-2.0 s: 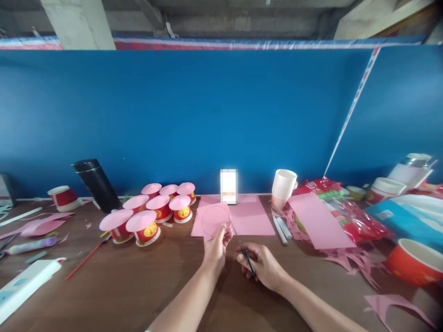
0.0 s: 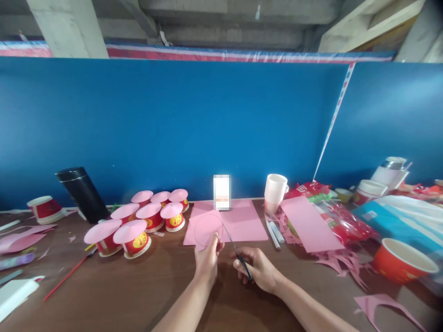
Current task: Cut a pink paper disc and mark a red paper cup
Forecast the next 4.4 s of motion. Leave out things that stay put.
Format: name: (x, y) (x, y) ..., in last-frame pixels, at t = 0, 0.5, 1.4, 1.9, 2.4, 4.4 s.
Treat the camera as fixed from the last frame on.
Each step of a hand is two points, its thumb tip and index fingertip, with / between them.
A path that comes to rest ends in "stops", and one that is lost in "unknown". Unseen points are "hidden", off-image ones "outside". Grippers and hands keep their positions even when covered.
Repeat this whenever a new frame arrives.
small pink paper square with traced circle: (208, 229) (217, 231) (223, 234) stops
black-handled scissors: (239, 257) (241, 252) (244, 245) stops
left hand: (217, 232)/(217, 237) (227, 237)/(228, 240) (234, 242)/(237, 246) (232, 240)/(235, 242) stops
right hand: (234, 262)/(232, 259) (236, 257)/(232, 253) (240, 252)/(236, 249) stops

